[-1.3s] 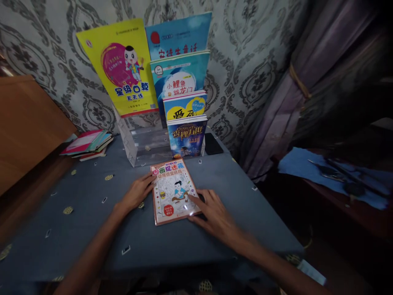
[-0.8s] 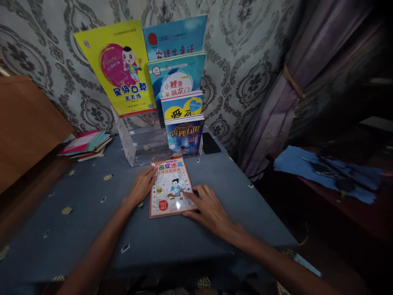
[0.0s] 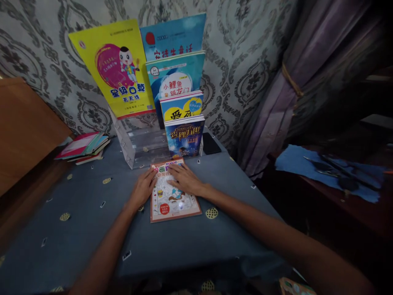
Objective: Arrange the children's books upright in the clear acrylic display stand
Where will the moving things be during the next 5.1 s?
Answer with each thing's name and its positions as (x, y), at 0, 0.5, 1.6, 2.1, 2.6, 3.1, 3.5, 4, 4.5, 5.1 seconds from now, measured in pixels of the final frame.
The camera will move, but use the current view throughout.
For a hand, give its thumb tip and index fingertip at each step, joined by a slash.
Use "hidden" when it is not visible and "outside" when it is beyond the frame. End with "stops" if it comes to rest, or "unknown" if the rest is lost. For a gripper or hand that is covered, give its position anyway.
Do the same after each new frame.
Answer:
left hand: (156, 178)/(158, 171) (155, 178)/(157, 170) (184, 200)/(193, 195) (187, 213)/(199, 209) (159, 175)/(162, 169) (155, 172)/(161, 168) (154, 172)/(162, 168) (154, 173)/(161, 168) (153, 173)/(159, 167) (153, 172)/(153, 165)
right hand: (168, 181)/(166, 170) (179, 169)/(176, 162) (181, 166)/(177, 162) (179, 170)/(177, 162) (179, 170)/(177, 162) (160, 189)/(153, 185) (154, 218)/(146, 213) (165, 201)/(160, 191) (178, 171)/(178, 164) (177, 172)/(177, 163)

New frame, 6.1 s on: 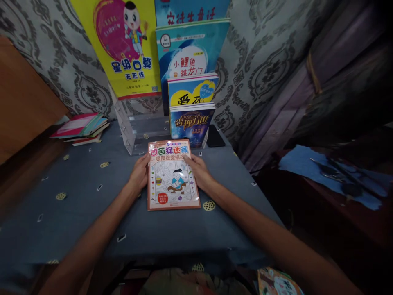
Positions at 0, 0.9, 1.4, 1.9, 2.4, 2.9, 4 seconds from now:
white puzzle picture book with orange border: (172, 174) (170, 174) (166, 170) (170, 168) (165, 158) (161, 156) (161, 157)
left hand: (154, 153)/(155, 154) (151, 152)/(154, 154) (152, 155)/(153, 150) (162, 179)/(166, 165) (159, 170)/(160, 156) (157, 172)/(159, 161) (158, 173)/(161, 162)
right hand: (182, 155)/(179, 156) (183, 155)/(179, 158) (177, 164)/(175, 159) (183, 157)/(180, 154) (179, 162)/(176, 155) (179, 167)/(173, 160) (179, 165)/(173, 161)

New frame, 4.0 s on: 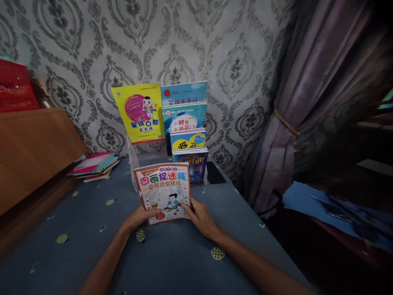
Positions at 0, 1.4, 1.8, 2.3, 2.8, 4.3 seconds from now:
white puzzle picture book with orange border: (165, 194) (164, 194) (161, 192) (156, 185) (150, 174) (142, 133)
left hand: (162, 211)/(164, 199) (151, 206)/(153, 203) (148, 203)/(150, 199) (143, 195)/(145, 195) (135, 180)/(135, 181) (125, 141)/(125, 135)
right hand: (181, 203)/(176, 198) (185, 200)/(181, 198) (183, 196)/(179, 196) (176, 190)/(174, 192) (167, 180)/(166, 183) (160, 134)/(159, 135)

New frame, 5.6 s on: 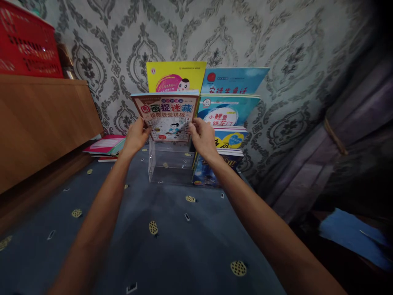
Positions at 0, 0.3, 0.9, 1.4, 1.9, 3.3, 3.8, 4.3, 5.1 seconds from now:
white puzzle picture book with orange border: (168, 120) (168, 120) (170, 122) (172, 123) (172, 122) (173, 123) (172, 126) stops
right hand: (187, 122)/(186, 125) (181, 126)/(183, 120) (180, 136)/(187, 119) (180, 138)/(183, 125) (179, 145)/(177, 134) (180, 205)/(171, 201) stops

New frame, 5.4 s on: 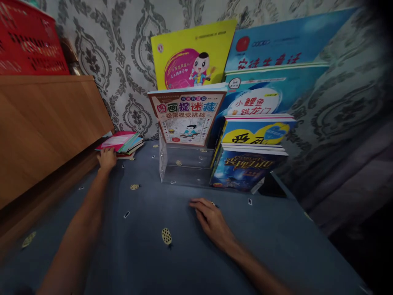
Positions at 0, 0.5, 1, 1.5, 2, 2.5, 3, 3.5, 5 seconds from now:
thin pink book: (117, 142) (117, 141) (118, 141) (116, 146) (115, 150) (123, 186) (134, 199) (142, 222) (245, 286)
left hand: (115, 153)/(116, 150) (114, 153)/(116, 153) (114, 152)/(115, 153) (121, 159)/(118, 149) (119, 162)/(121, 158) (139, 186)/(135, 191) (128, 178)/(126, 173) (134, 191)/(134, 182) (211, 221)/(210, 205)
right hand: (197, 209)/(186, 207) (197, 209)/(187, 207) (197, 208)/(187, 207) (197, 208)/(187, 206) (197, 209)/(186, 206) (197, 209)/(187, 208) (196, 209)/(186, 208) (196, 211)/(186, 209) (244, 212)/(230, 202)

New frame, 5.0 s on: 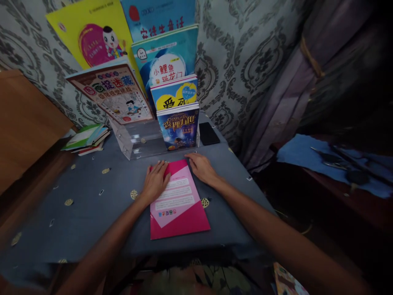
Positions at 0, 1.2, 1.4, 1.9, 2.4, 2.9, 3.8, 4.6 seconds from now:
thin pink book: (175, 197) (187, 192) (186, 191) (186, 191) (184, 191) (183, 192) (182, 192) (180, 191)
left hand: (168, 174)/(168, 164) (173, 166)/(175, 158) (159, 162)/(167, 158) (161, 165)/(170, 161) (175, 163)/(183, 158) (184, 162)/(193, 156) (187, 163)/(196, 160) (203, 186)/(201, 182)
right hand: (190, 160)/(182, 157) (191, 159)/(187, 160) (192, 159)/(186, 160) (193, 158)/(186, 157) (193, 155)/(188, 154) (199, 148)/(194, 143) (198, 150)/(192, 149) (193, 153)/(188, 153)

